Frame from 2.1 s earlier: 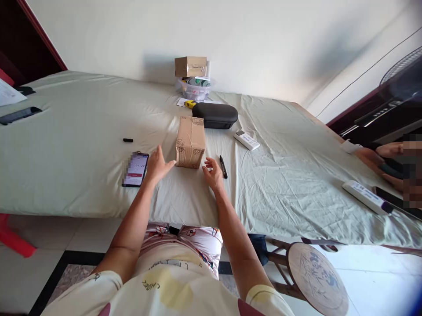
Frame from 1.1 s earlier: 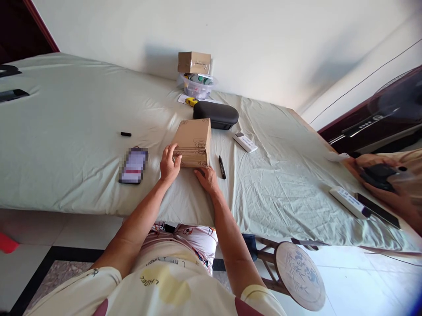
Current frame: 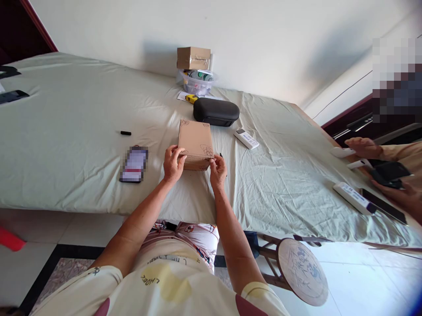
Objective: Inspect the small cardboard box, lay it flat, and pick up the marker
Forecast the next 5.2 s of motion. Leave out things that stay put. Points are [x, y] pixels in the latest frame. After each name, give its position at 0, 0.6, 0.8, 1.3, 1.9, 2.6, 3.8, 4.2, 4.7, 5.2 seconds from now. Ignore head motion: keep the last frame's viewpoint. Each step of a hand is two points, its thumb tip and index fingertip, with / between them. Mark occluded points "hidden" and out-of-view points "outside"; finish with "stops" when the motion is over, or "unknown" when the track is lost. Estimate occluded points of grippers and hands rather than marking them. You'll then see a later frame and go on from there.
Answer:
left hand: [184, 154]/[183, 150] [177, 152]/[182, 148] [176, 152]/[177, 144] [177, 161]/[175, 158] [180, 160]/[178, 152] [182, 157]/[175, 151] [186, 156]/[175, 148] [183, 153]/[169, 139] [190, 160]/[187, 150] [174, 152]/[178, 150]
right hand: [211, 159]/[210, 156] [206, 163]/[207, 158] [205, 166]/[206, 159] [204, 168]/[203, 162] [205, 167]/[205, 163] [201, 166]/[205, 167] [208, 162]/[206, 157] [191, 170]/[190, 157] [198, 165]/[197, 152] [214, 161]/[218, 149]

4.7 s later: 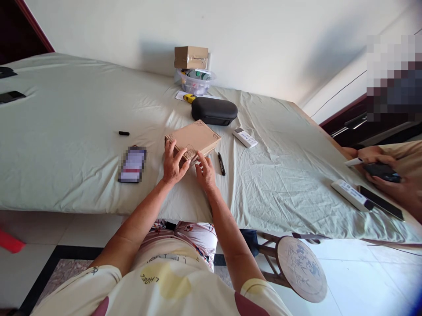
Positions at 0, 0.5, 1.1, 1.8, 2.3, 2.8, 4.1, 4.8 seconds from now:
small brown cardboard box with scribbles: [193, 141] [191, 146] [190, 142] [192, 138] [205, 139] [201, 133] [194, 134] [203, 139]
left hand: [189, 159]/[185, 150] [172, 152]/[176, 149] [178, 151]/[172, 143] [177, 150]/[170, 144] [186, 156]/[178, 151] [181, 152]/[173, 151] [190, 163]/[170, 143] [193, 168]/[176, 142]
right hand: [197, 164]/[196, 151] [212, 160]/[216, 148] [206, 165]/[208, 155] [209, 158]/[215, 150] [222, 155]/[219, 156] [193, 164]/[198, 159] [194, 169]/[191, 168] [207, 165]/[217, 150]

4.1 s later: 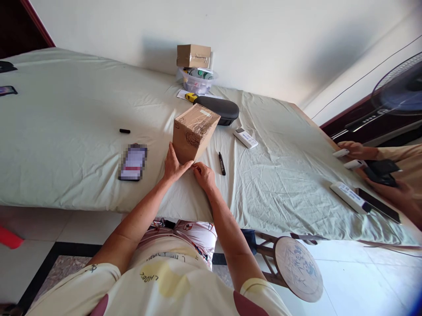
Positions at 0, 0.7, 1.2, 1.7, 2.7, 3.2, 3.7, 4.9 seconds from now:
small brown cardboard box with scribbles: [195, 133] [204, 138] [211, 144] [207, 143] [192, 132] [193, 134] [192, 134] [198, 135]
left hand: [191, 162]/[171, 141] [193, 167]/[177, 140] [192, 167]/[182, 141] [191, 169]/[180, 139] [184, 156]/[173, 137] [195, 165]/[177, 138] [193, 164]/[176, 138] [185, 158]/[181, 154]
right hand: [194, 168]/[192, 167] [208, 165]/[218, 150] [219, 164]/[226, 149] unknown

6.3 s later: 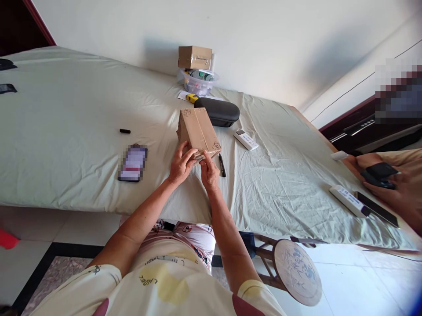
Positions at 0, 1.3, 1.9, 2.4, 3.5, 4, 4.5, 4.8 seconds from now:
small brown cardboard box with scribbles: [198, 135] [195, 143] [185, 139] [190, 138] [198, 137] [196, 138] stops
left hand: [194, 158]/[195, 150] [183, 154]/[184, 149] [171, 148]/[170, 143] [183, 162]/[180, 157] [184, 158]/[182, 148] [182, 154]/[182, 150] [189, 157]/[168, 141] [195, 163]/[169, 142]
right hand: [201, 162]/[201, 151] [206, 160]/[206, 166] [201, 166]/[202, 167] [203, 164]/[205, 165] [205, 164]/[206, 163] [205, 162]/[207, 163] [194, 166]/[194, 166] [192, 167]/[192, 167]

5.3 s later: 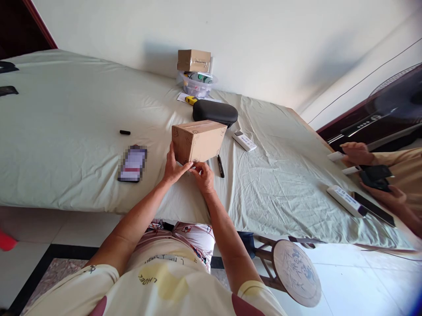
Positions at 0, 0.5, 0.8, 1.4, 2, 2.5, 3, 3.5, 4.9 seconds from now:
small brown cardboard box with scribbles: [198, 141] [199, 142] [199, 141] [195, 146] [194, 146] [194, 146] [197, 145] [196, 145] [194, 149]
left hand: [191, 163]/[172, 141] [181, 155]/[173, 139] [176, 150]/[178, 144] [176, 149]/[176, 147] [183, 157]/[174, 145] [181, 160]/[169, 143] [192, 162]/[168, 143] [189, 162]/[168, 142] [181, 155]/[173, 140]
right hand: [190, 166]/[195, 169] [216, 159]/[218, 160] [220, 159]/[223, 158] [217, 159]/[216, 159] [210, 161]/[211, 160] [204, 166]/[212, 157] [197, 162]/[222, 153] [204, 162]/[222, 151] [214, 164]/[212, 159]

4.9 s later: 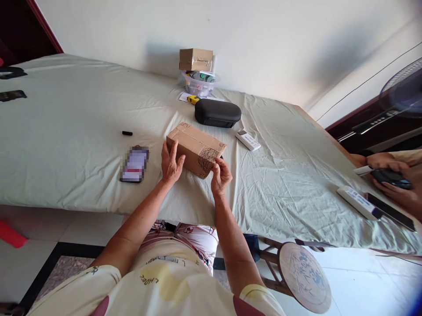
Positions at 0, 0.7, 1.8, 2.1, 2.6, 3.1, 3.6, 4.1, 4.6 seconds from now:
small brown cardboard box with scribbles: [195, 149] [193, 143] [188, 144] [186, 145] [193, 143] [196, 144] stops
left hand: [182, 155]/[174, 141] [194, 163]/[196, 153] [188, 159]/[188, 148] [161, 146]/[151, 138] [171, 150]/[163, 145] [176, 154]/[170, 149] [184, 156]/[167, 140] [190, 158]/[169, 142] [192, 160]/[168, 144]
right hand: [216, 164]/[214, 159] [207, 164]/[203, 154] [208, 161]/[210, 155] [195, 168]/[214, 150] [205, 165]/[208, 159] [209, 164]/[211, 166] [210, 161]/[214, 160] [205, 161]/[217, 162] [200, 161]/[217, 160]

